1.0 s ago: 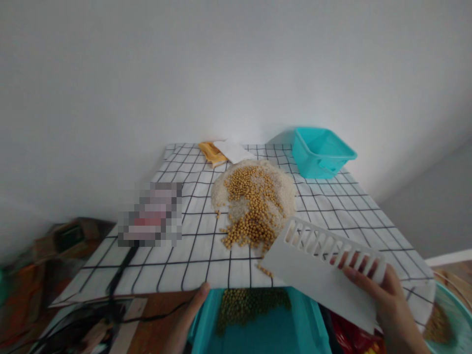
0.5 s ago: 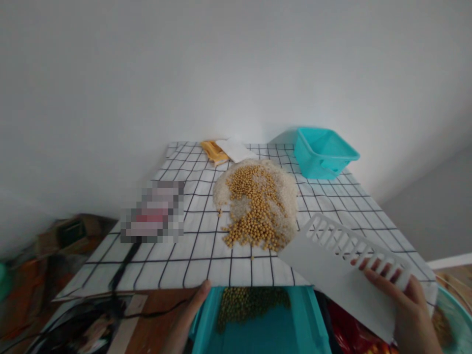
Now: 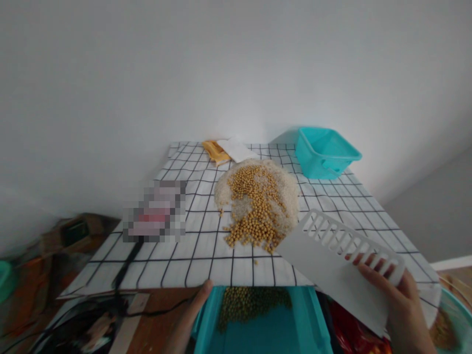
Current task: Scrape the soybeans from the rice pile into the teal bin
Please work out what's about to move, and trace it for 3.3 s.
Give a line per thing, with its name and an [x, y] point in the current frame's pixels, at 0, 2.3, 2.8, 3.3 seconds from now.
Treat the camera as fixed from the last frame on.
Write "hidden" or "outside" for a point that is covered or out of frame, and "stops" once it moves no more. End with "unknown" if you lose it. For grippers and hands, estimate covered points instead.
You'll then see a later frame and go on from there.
white slotted plastic scraper: [341, 267] hidden [332, 262] [328, 258]

